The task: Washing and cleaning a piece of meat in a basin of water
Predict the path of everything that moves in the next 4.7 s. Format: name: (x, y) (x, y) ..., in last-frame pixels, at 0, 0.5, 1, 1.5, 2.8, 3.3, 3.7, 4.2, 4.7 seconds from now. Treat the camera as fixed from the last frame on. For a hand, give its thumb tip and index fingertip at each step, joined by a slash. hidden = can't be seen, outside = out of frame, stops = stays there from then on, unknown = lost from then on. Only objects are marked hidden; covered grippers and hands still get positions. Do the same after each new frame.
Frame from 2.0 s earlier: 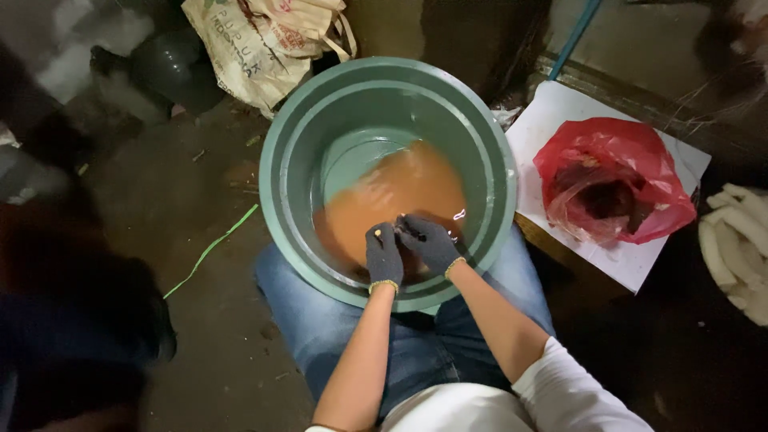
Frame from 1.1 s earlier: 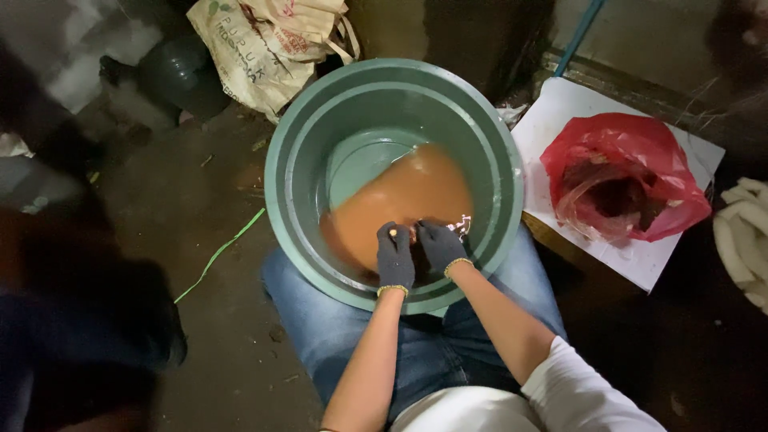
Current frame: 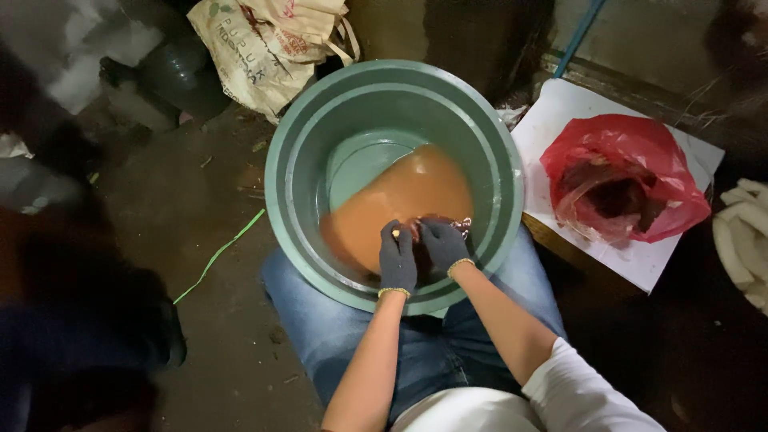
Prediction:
long reddish-brown piece of meat or tuber: (414, 239) (418, 240) (413, 238) (409, 242) (413, 242) (407, 241) (397, 234) (413, 241) (413, 247)
left hand: (403, 227)/(397, 222) (409, 225)/(399, 218) (401, 225)/(391, 219) (399, 223)/(392, 220) (406, 222)/(399, 224) (393, 221)/(387, 222) (388, 216)/(393, 222) (415, 221)/(400, 213) (411, 215)/(407, 209)
right hand: (419, 226)/(419, 226) (423, 225)/(422, 220) (419, 235)/(422, 224) (412, 229)/(411, 213) (413, 229)/(412, 216) (409, 233)/(406, 217) (416, 233)/(416, 223) (421, 225)/(421, 219) (420, 231)/(424, 218)

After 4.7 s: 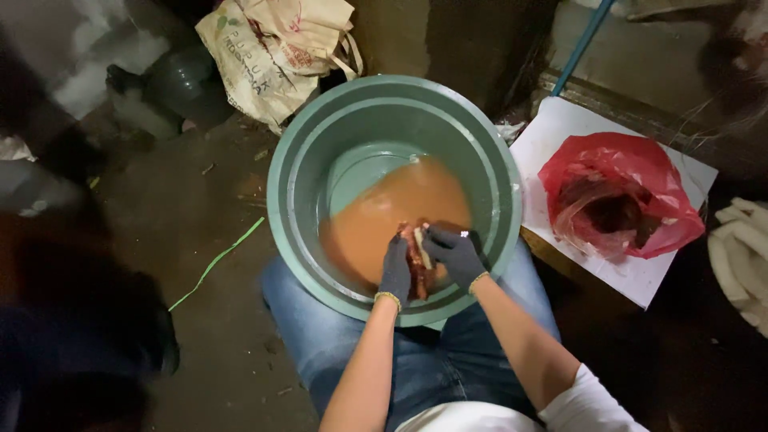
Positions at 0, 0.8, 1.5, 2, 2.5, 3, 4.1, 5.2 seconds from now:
long reddish-brown piece of meat or tuber: (414, 258) (415, 252) (411, 247) (402, 241) (398, 237) (401, 238) (415, 242) (406, 242)
left hand: (412, 227)/(408, 220) (414, 235)/(406, 223) (412, 235)/(397, 224) (410, 233)/(390, 219) (413, 239)/(388, 223) (416, 239)/(393, 224) (417, 238)/(405, 217) (409, 254)/(400, 228)

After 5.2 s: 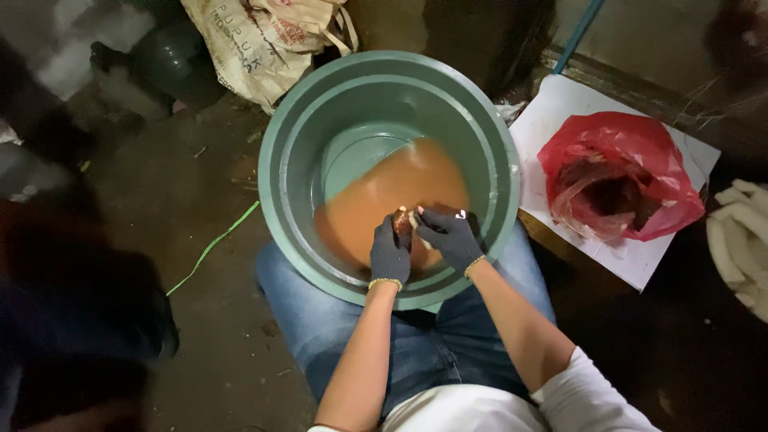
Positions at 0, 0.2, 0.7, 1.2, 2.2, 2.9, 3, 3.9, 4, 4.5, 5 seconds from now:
long reddish-brown piece of meat or tuber: (402, 228) (410, 227) (407, 230) (408, 232) (406, 228) (406, 231) (406, 230) (371, 227) (377, 226) (394, 223) hidden
left hand: (404, 240)/(395, 213) (407, 239)/(405, 217) (406, 243)/(401, 221) (411, 239)/(402, 221) (418, 234)/(404, 227) (421, 239)/(405, 231) (415, 239)/(407, 232) (376, 212)/(356, 219) (380, 210)/(358, 214) (401, 224)/(392, 221) (397, 239)/(394, 239)
right hand: (415, 229)/(421, 208) (422, 220)/(426, 204) (419, 229)/(420, 208) (419, 231)/(420, 212) (417, 227)/(420, 213) (412, 227)/(416, 210) (411, 227)/(414, 209) (418, 237)/(420, 224) (422, 238)/(416, 224) (420, 238)/(422, 229) (421, 230)/(425, 217)

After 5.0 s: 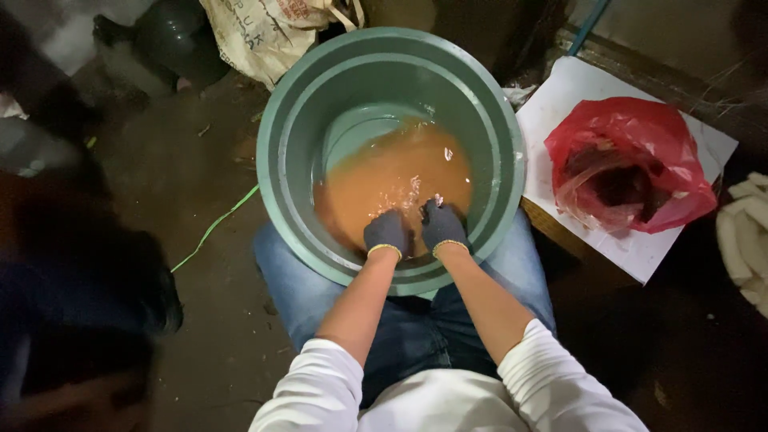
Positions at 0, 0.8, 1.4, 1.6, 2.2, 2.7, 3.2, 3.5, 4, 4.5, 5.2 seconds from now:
long reddish-brown piece of meat or tuber: hidden hidden hidden hidden (412, 221) (413, 203) (401, 209) (387, 205) (404, 214) (413, 211) (411, 211)
small pale scrubbing pad: hidden hidden hidden hidden (431, 208) (429, 201) (418, 208) (410, 219) (413, 204) (430, 195) (423, 193)
left hand: (400, 226)/(397, 226) (408, 231)/(403, 239) (408, 232)/(407, 239) (407, 232)/(407, 239) (399, 217)/(393, 232) (404, 221)/(402, 226) (420, 215)/(403, 214) (403, 207)/(387, 210) (394, 207)/(397, 216) (399, 205)/(396, 211) (409, 233)/(403, 216)
right hand: (426, 218)/(430, 205) (430, 220)/(434, 205) (432, 222)/(435, 202) (431, 223)/(435, 201) (431, 212)/(440, 193) (435, 190)/(439, 185) (420, 218)/(419, 200) (402, 230)/(406, 211) (416, 218)/(415, 189) (433, 205)/(439, 188) (426, 206)/(428, 183)

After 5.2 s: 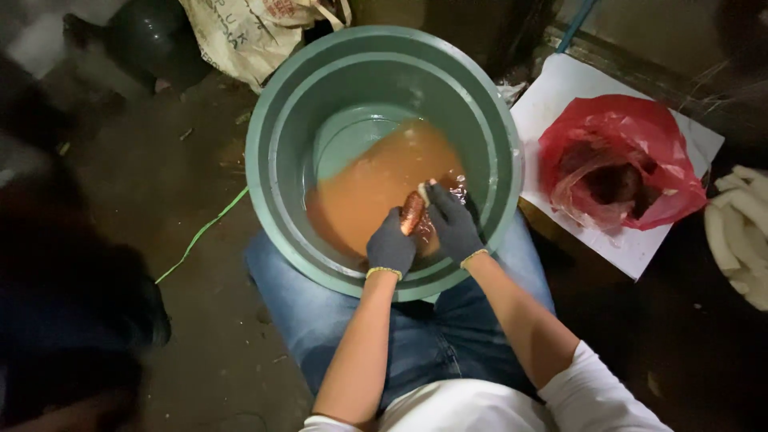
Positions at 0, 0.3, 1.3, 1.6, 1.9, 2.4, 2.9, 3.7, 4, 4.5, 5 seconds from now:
long reddish-brown piece of meat or tuber: (412, 214) (411, 214) (406, 207) (411, 213) (406, 211) (401, 213) (405, 217) (406, 217) (402, 212) (398, 214) (397, 221)
small pale scrubbing pad: (425, 196) (425, 199) (433, 189) (421, 200) (434, 190) (411, 217) (412, 210) (427, 195) (434, 190) (423, 193) (435, 206)
left hand: (411, 236)/(403, 219) (404, 228)/(403, 220) (405, 227)/(395, 210) (412, 228)/(406, 217) (407, 225)/(397, 212) (409, 232)/(395, 223) (414, 234)/(399, 223) (407, 241)/(401, 216) (400, 232)/(390, 208) (408, 225)/(392, 210) (413, 223)/(394, 214)
right hand: (429, 209)/(429, 185) (430, 212)/(431, 186) (434, 204)/(443, 177) (428, 212)/(428, 184) (432, 204)/(445, 178) (416, 230)/(401, 207) (417, 222)/(409, 198) (434, 208)/(441, 178) (437, 204)/(444, 179) (428, 208)/(432, 180) (431, 213)/(450, 193)

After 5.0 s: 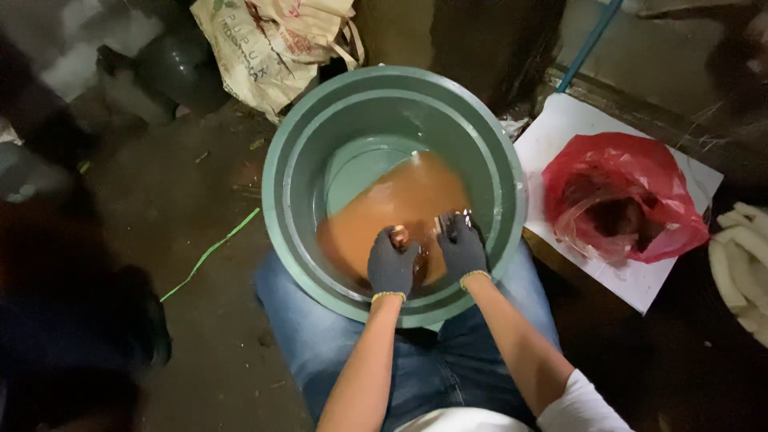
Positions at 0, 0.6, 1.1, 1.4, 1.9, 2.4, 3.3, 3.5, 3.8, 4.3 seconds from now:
long reddish-brown piece of meat or tuber: (402, 241) (388, 227) (395, 222) (387, 238) (399, 235) (400, 239) (404, 240) (409, 235) (416, 236) (410, 236)
small pale scrubbing pad: (439, 227) (428, 238) (420, 241) (426, 229) (411, 230) (405, 236) (409, 237) (429, 223) (409, 260) (422, 226)
left hand: (418, 243)/(400, 234) (371, 214)/(372, 242) (366, 216)/(373, 235) (379, 227)/(369, 243) (387, 223)/(384, 235) (390, 225)/(387, 239) (396, 228)/(393, 241) (394, 230)/(388, 238) (402, 234)/(397, 238) (404, 227)/(401, 237)
right hand: (435, 233)/(454, 214) (424, 248)/(431, 227) (426, 249)/(430, 235) (427, 237)/(438, 220) (416, 247)/(412, 217) (411, 256)/(409, 229) (419, 261)/(414, 225) (427, 235)/(439, 209) (411, 262)/(422, 267) (425, 240)/(425, 209)

